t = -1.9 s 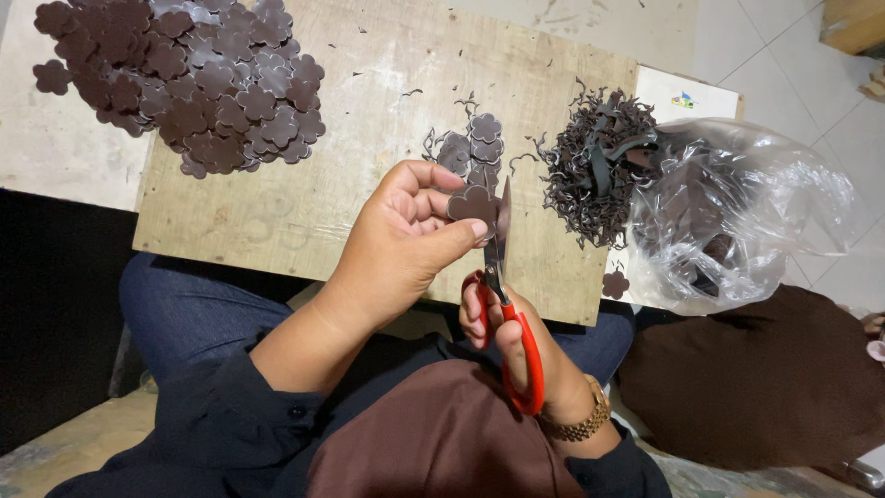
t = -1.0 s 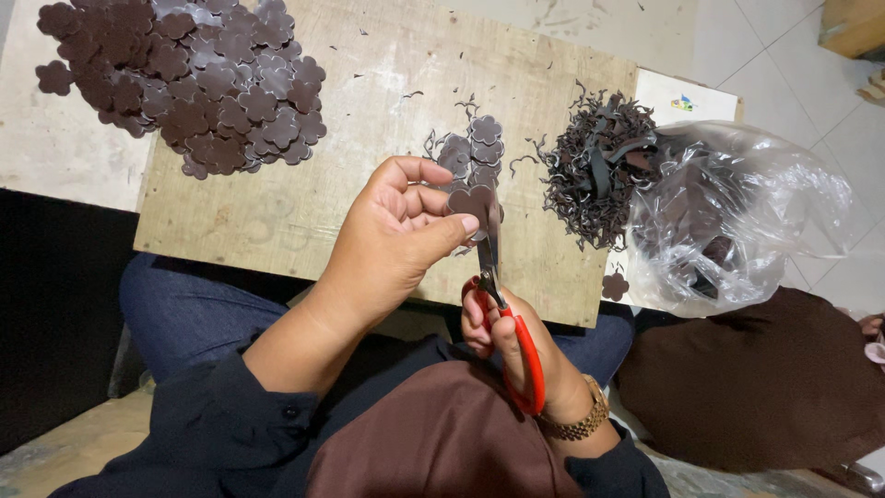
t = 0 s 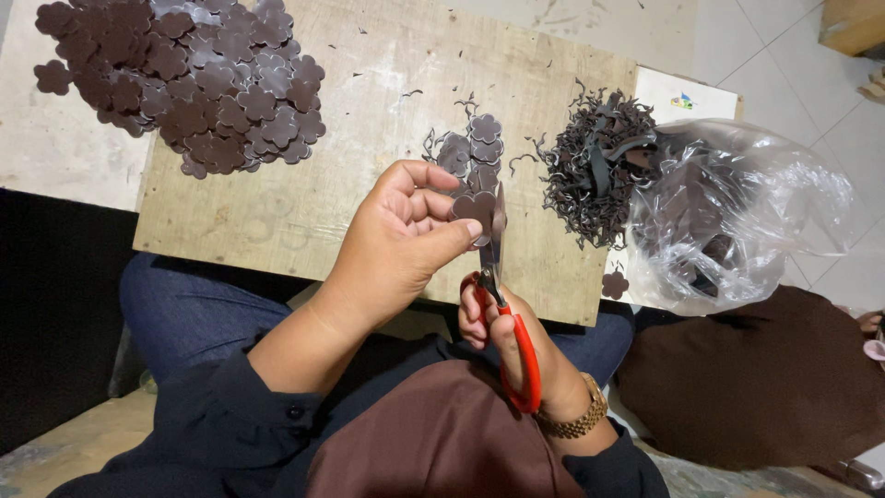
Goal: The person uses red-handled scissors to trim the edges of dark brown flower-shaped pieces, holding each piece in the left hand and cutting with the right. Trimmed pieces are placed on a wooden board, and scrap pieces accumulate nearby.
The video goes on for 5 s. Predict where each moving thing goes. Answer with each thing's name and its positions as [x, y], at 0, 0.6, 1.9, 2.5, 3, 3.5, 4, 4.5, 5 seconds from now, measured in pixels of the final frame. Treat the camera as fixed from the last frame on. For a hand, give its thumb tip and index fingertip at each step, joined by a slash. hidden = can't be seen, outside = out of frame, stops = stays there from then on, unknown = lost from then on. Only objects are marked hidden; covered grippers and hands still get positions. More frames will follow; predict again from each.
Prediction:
dark brown flower-shaped piece: [477, 214] [478, 218] [478, 222] [483, 235] [488, 239] [488, 240] [478, 236] [465, 229] [457, 224]
left hand: [470, 227]/[453, 184] [472, 232]/[461, 195] [478, 232]/[468, 220] [487, 244]/[479, 237] [490, 245]/[477, 248] [492, 242]/[481, 248] [478, 229]/[474, 235] [467, 222]/[462, 228] [464, 218]/[460, 224]
right hand: [507, 320]/[472, 320] [511, 324]/[472, 317] [508, 330]/[458, 296] [520, 326]/[462, 302] [518, 315]/[469, 311] [512, 310]/[472, 315] [510, 309]/[477, 319] stops

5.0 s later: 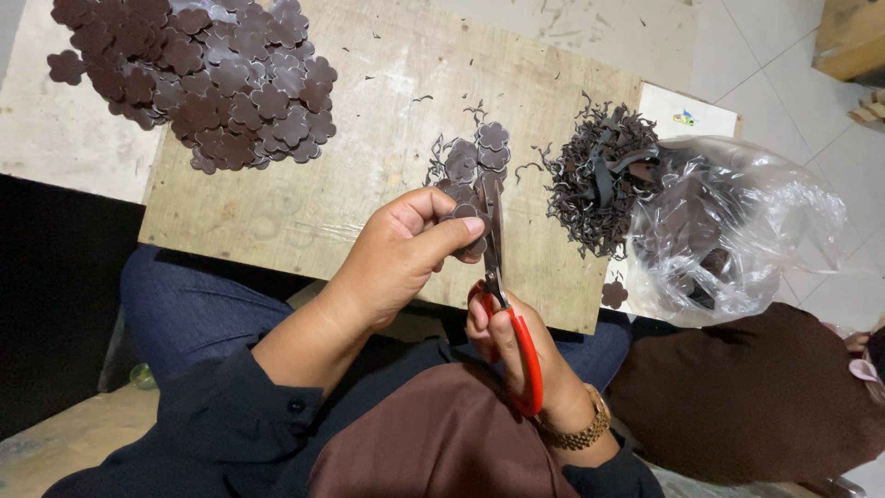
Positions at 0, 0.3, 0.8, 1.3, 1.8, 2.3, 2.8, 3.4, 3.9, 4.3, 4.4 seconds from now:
dark brown flower-shaped piece: [465, 230] [461, 225] [461, 225] [459, 215] [456, 209] [457, 217] [456, 214] [472, 218] [469, 225] stops
left hand: [472, 223]/[467, 229] [469, 220]/[466, 224] [473, 228]/[467, 224] [469, 223]/[465, 212] [465, 221]/[465, 199] [468, 227]/[465, 207] [466, 225]/[460, 201] [476, 230]/[475, 238] [475, 237]/[470, 247] stops
right hand: [500, 314]/[478, 330] [499, 315]/[478, 330] [500, 314]/[472, 326] [497, 312]/[476, 331] [493, 313]/[473, 333] [496, 315]/[472, 331] [495, 316]/[473, 331] [507, 314]/[469, 321] [514, 338]/[464, 328] [521, 329]/[475, 330] [519, 327]/[477, 330]

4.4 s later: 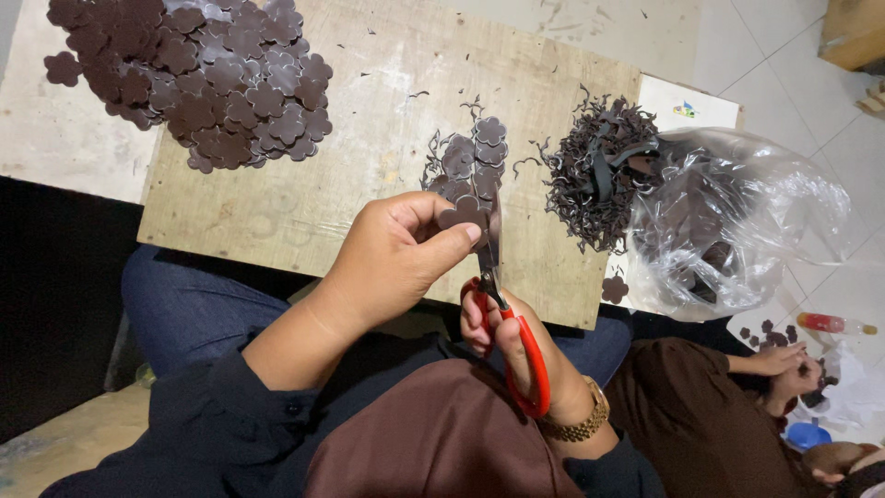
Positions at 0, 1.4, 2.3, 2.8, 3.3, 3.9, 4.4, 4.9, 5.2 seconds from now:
dark brown flower-shaped piece: [463, 219] [468, 222] [470, 227] [474, 234] stops
right hand: [515, 322]/[476, 327] [507, 339]/[465, 329] [508, 341]/[464, 324] [508, 342]/[452, 306] [513, 336]/[454, 312] [522, 334]/[456, 288] [524, 325]/[465, 322] [532, 341]/[453, 325] [529, 336]/[456, 324]

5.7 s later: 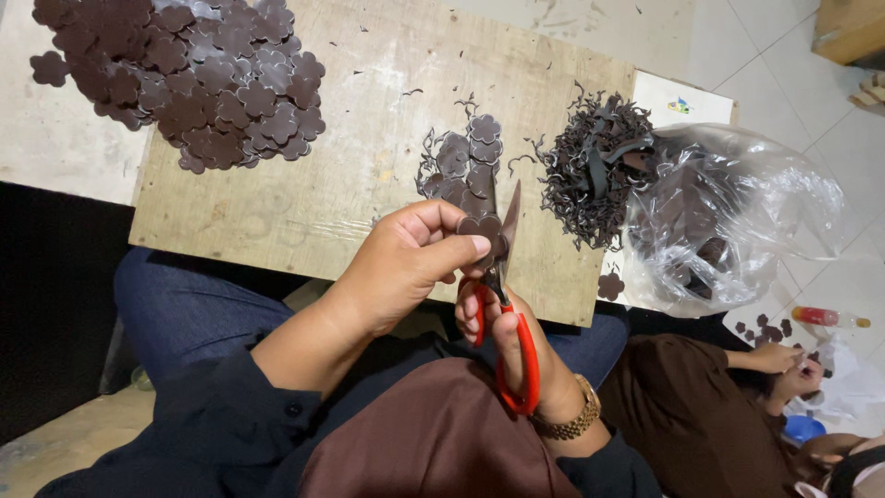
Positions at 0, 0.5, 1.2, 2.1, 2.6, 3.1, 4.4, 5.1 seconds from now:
dark brown flower-shaped piece: [483, 237] [485, 235] [485, 233] [470, 227] [459, 220] [448, 213] stops
left hand: [476, 243]/[475, 241] [483, 239]/[477, 244] [481, 235]/[480, 236] [468, 222]/[463, 228] [457, 215]/[455, 223] [451, 208]/[451, 212] [459, 214]/[457, 211] [464, 224]/[462, 211]
right hand: [512, 317]/[467, 316] [509, 314]/[466, 313] [509, 311]/[473, 318] [502, 311]/[473, 322] [492, 309]/[471, 326] [486, 312]/[467, 325] [495, 306]/[469, 321] [493, 317]/[462, 321]

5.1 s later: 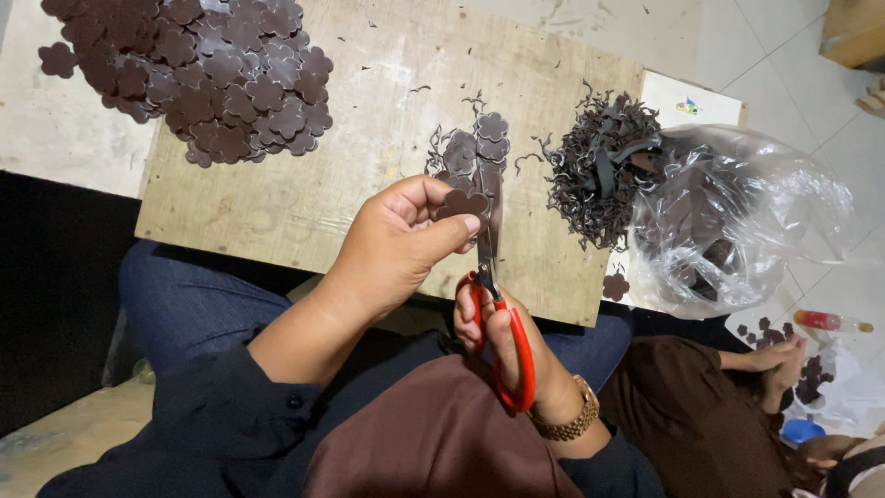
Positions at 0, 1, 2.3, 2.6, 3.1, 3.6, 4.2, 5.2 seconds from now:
dark brown flower-shaped piece: [462, 212] [461, 204] [473, 213] [479, 210] [479, 209] [481, 222] stops
left hand: [471, 222]/[469, 209] [463, 214]/[457, 188] [477, 233]/[475, 243] [470, 226]/[474, 234] [471, 223]/[472, 234] [473, 232]/[469, 228] [478, 238]/[475, 239] [474, 240]/[465, 233]
right hand: [499, 316]/[466, 318] [496, 314]/[471, 324] [511, 321]/[472, 323] [509, 323]/[473, 325] [504, 318]/[472, 324] [503, 333]/[459, 321] [515, 339]/[460, 326] [506, 348]/[462, 321]

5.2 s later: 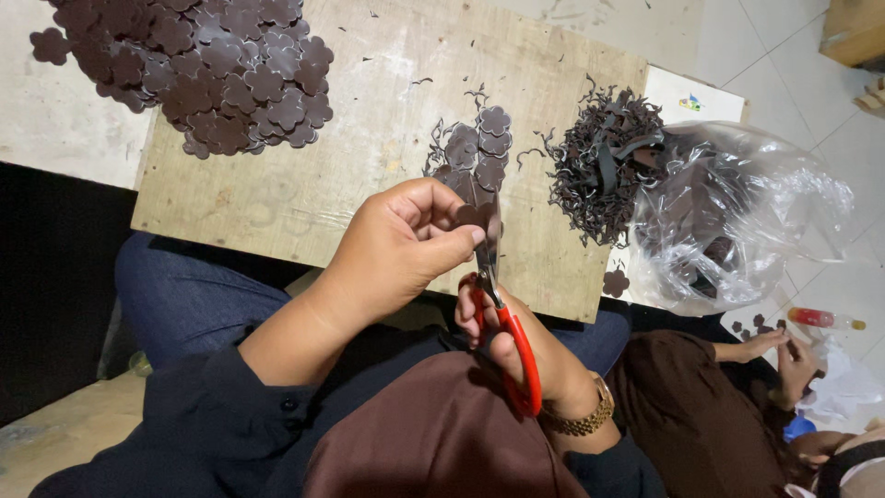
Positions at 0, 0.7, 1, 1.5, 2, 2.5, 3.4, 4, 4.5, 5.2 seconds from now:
red-handled scissors: [485, 282] [496, 284] [501, 279] [506, 279] [503, 275] [501, 275] [492, 276] [495, 275] [514, 269] [542, 279]
dark brown flower-shaped piece: [478, 223] [484, 233] [493, 232] [501, 235] [498, 234] [490, 231] [471, 222] [459, 207] [442, 194] hidden
left hand: [476, 235]/[467, 228] [485, 245]/[479, 247] [491, 242]/[489, 237] [494, 238]/[490, 239] [492, 236]/[483, 242] [482, 229]/[479, 227] [465, 215]/[459, 219] [462, 214]/[460, 198] [441, 201]/[444, 192] [404, 237]/[356, 166]
right hand: [508, 344]/[462, 317] [525, 338]/[462, 319] [528, 331]/[465, 312] [543, 329]/[459, 295] [519, 306]/[474, 310] [517, 308]/[480, 315] [504, 309]/[479, 322] [508, 302]/[477, 317] [521, 288]/[500, 307] [536, 298]/[521, 303]

